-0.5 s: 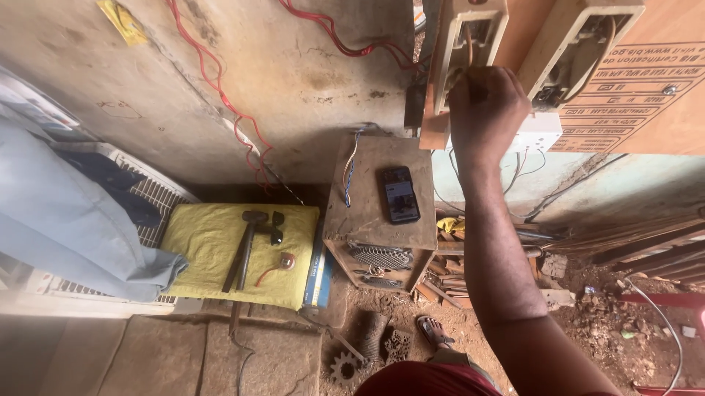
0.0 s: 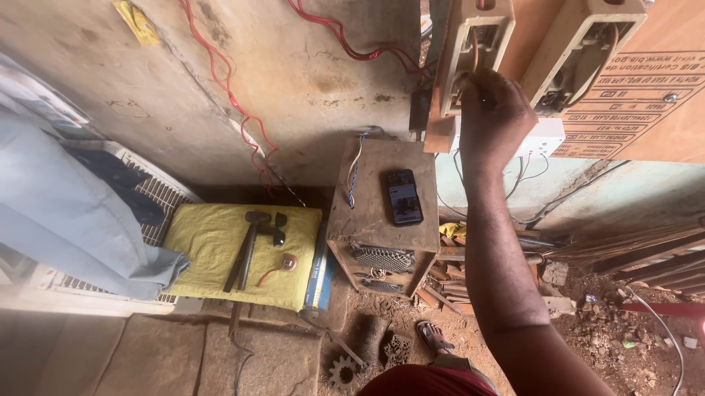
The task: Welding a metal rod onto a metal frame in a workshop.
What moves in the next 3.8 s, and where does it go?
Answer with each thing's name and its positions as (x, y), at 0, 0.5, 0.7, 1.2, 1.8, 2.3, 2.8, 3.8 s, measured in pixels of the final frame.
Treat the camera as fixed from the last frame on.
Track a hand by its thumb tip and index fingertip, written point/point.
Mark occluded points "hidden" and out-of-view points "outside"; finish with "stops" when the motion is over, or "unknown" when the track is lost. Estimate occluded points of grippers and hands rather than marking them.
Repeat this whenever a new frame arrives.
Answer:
yellow welding electrode holder: hidden hidden hidden outside outside (427, 231) (437, 247) hidden
right hand: (468, 78)/(475, 73) (410, 292)/(430, 288) (473, 374)/(475, 365) outside/(609, 394) (524, 353)/(523, 355) (432, 245)/(432, 253) (448, 281)/(448, 277) unknown

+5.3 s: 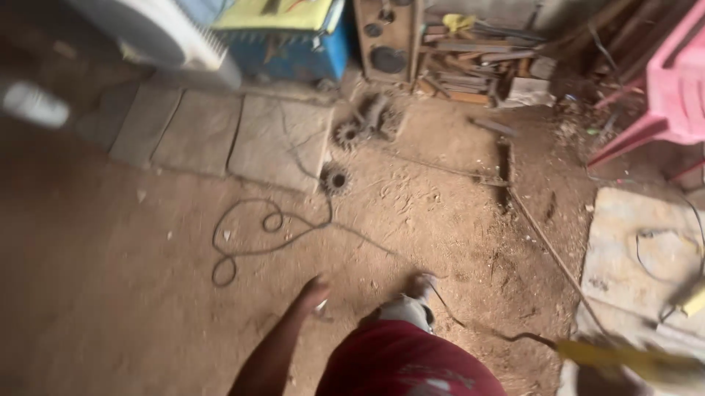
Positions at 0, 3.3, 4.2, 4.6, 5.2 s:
yellow welding electrode holder: (617, 359) (504, 282) (455, 381) outside outside
small metal hammer: hidden hidden (567, 227) outside outside
left hand: (333, 287)/(327, 282) (417, 149)/(410, 156) (566, 221)/(553, 223) outside outside
right hand: outside/(609, 388) (454, 293)/(465, 299) (447, 391)/outside outside outside

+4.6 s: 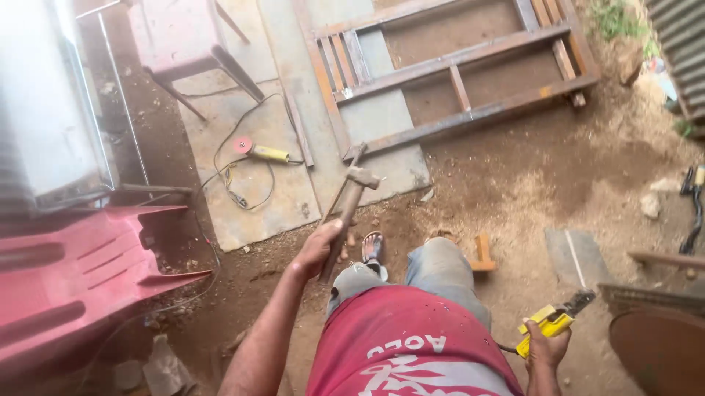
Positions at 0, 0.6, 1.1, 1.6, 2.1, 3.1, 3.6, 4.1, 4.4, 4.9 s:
yellow welding electrode holder: (550, 323) (565, 155) (437, 151) (434, 148) (433, 154) (426, 155) (433, 161) (428, 162) (421, 173) (415, 178)
small metal hammer: (347, 209) (379, 192) (379, 204) (363, 179) (355, 167) (355, 162) stops
left hand: (335, 220)/(350, 225) (384, 209)/(387, 208) (383, 216)/(382, 220) (361, 187)/(359, 187) (355, 175)/(355, 173) (352, 165)/(352, 163) (357, 164)/(354, 164) (357, 155)/(353, 163) (345, 154)/(343, 161) (348, 155)/(345, 162)
right hand: (528, 317)/(556, 315) (558, 177)/(563, 154) (436, 165)/(442, 142) (437, 164)/(436, 143) (435, 170)/(433, 148) (428, 168)/(428, 147) (430, 172)/(432, 158) (426, 173)/(427, 159) (422, 186)/(420, 168) (417, 192)/(414, 172)

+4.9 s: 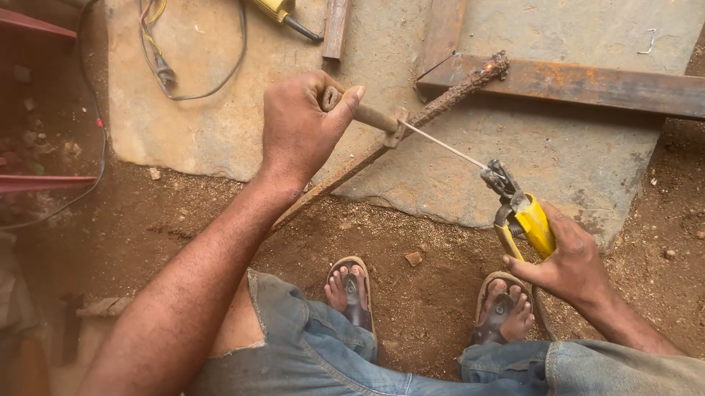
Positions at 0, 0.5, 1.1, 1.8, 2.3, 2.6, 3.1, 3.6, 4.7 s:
yellow welding electrode holder: (527, 221) (531, 211) (534, 212) (522, 211) (522, 211) (538, 206) (545, 202) (525, 218) (525, 218)
left hand: (354, 90)/(335, 110) (359, 91)/(341, 113) (358, 94)/(343, 115) (356, 90)/(344, 115) (350, 91)/(337, 112) (347, 92)/(331, 113) (344, 86)/(332, 114) (351, 88)/(332, 109) (365, 101)/(352, 120)
right hand: (507, 261)/(535, 203) (517, 252)/(548, 193) (520, 254)/(545, 190) (510, 252)/(529, 197) (513, 251)/(529, 205) (531, 242)/(553, 191) (527, 245)/(552, 199) (506, 254)/(532, 191) (507, 257)/(529, 195)

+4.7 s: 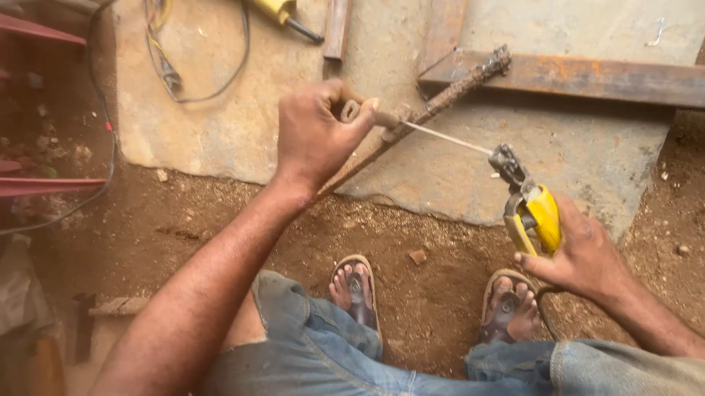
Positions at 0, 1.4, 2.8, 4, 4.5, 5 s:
yellow welding electrode holder: (535, 216) (530, 214) (539, 199) (544, 237) (534, 241) (524, 237)
small metal hammer: (378, 117) (365, 119) (370, 109) (187, 124) (250, 112) (329, 132)
left hand: (368, 98)/(355, 118) (341, 115)/(337, 111) (364, 90)/(356, 99) (16, 72)/(67, 80) (119, 49)/(150, 75) (299, 81)/(302, 98)
right hand: (516, 256)/(539, 192) (519, 253)/(542, 192) (525, 244)/(551, 189) (532, 275)/(556, 212) (517, 278)/(541, 212) (503, 277)/(526, 218)

